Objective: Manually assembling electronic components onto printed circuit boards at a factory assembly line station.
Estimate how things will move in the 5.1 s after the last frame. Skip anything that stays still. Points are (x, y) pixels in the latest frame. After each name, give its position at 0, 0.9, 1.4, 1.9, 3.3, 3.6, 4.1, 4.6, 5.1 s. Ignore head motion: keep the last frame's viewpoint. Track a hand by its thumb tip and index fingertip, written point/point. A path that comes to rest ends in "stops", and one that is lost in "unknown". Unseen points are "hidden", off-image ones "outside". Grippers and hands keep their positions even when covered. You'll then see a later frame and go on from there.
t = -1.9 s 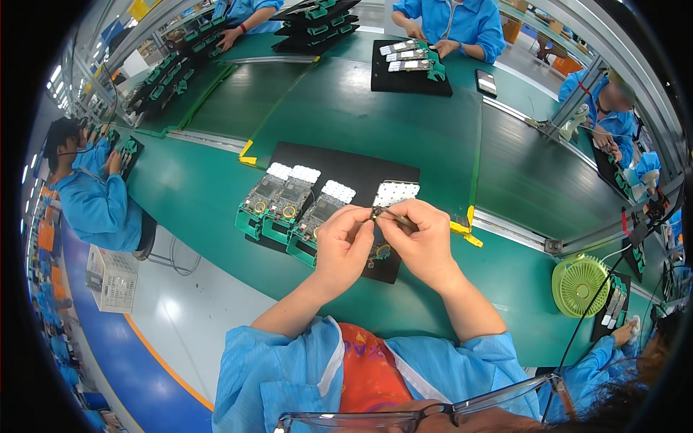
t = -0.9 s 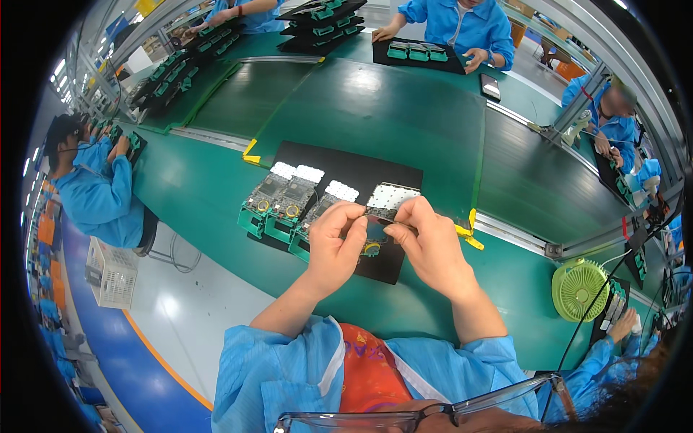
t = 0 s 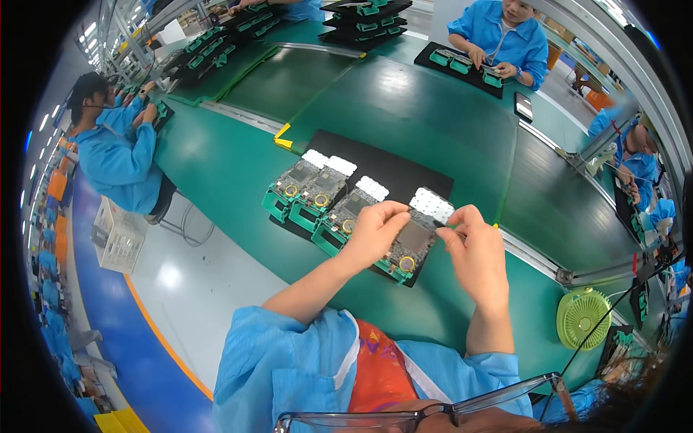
black tray of circuit boards: (365, 201) (378, 196) (353, 204) (388, 195) (327, 187) stops
metal tweezers: (442, 226) (353, 237) (172, 233) hidden (217, 216) (230, 181) (227, 185) (224, 192) (221, 205)
circuit board with white keypad and green frame: (415, 236) (439, 210) (281, 246) (403, 243) (411, 228) stops
left hand: (406, 217)/(407, 212) (253, 193)/(275, 201) (281, 218)/(306, 208) (355, 201)/(363, 170) (260, 278)/(273, 273) (236, 295)/(243, 300) (238, 292)/(242, 295) (245, 290)/(248, 293) (252, 293)/(256, 297)
right hand: (443, 233)/(456, 230) (357, 254)/(374, 238) (180, 250)/(188, 234) (167, 231)/(174, 220) (212, 225)/(219, 216) (223, 194)/(226, 198) (219, 193)/(221, 196) (220, 199)/(220, 202) (218, 213)/(222, 209)

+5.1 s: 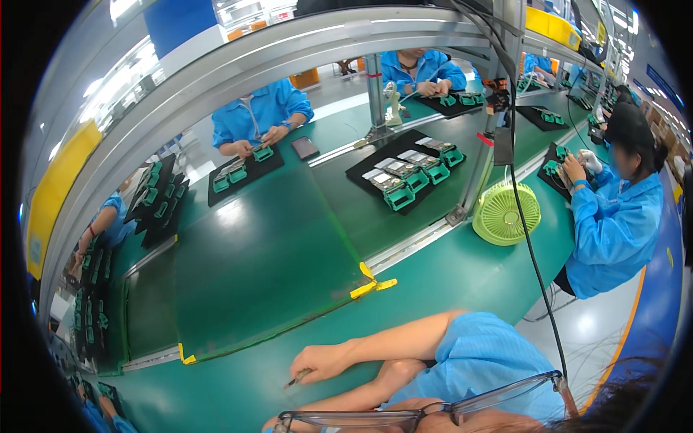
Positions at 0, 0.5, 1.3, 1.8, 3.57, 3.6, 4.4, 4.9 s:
metal tweezers: (297, 379) (298, 366) (307, 372) (315, 379) (315, 367) stops
left hand: (418, 373)/(424, 370) (429, 367)/(430, 367) (450, 362)/(446, 361) (453, 361)/(452, 356) (448, 361)/(444, 352) (452, 359)/(449, 348) outside/(415, 407) (221, 422)/(437, 335)
right hand: (306, 386)/(301, 382) (306, 374)/(302, 366) (316, 371)/(311, 367) (323, 376)/(318, 372) (321, 365)/(319, 361) (322, 364)/(320, 360) (323, 371)/(321, 368) (323, 371)/(321, 367)

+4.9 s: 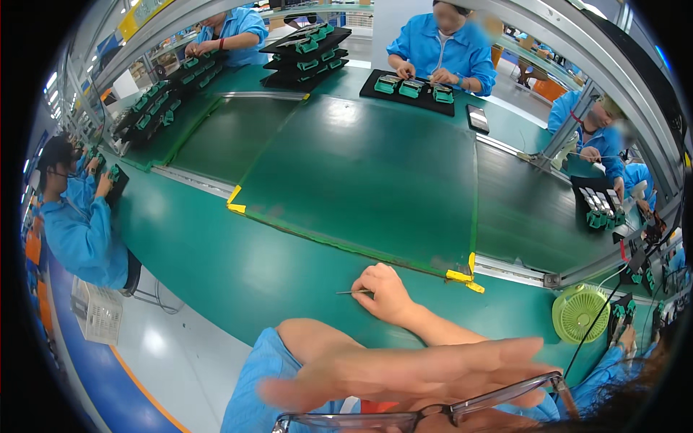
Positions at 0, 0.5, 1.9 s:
left hand: (405, 367)/(513, 363) (228, 421)/(528, 376) (347, 272)/(498, 264)
right hand: (354, 298)/(355, 294) (356, 299)/(356, 295) (652, 130)/(648, 107)

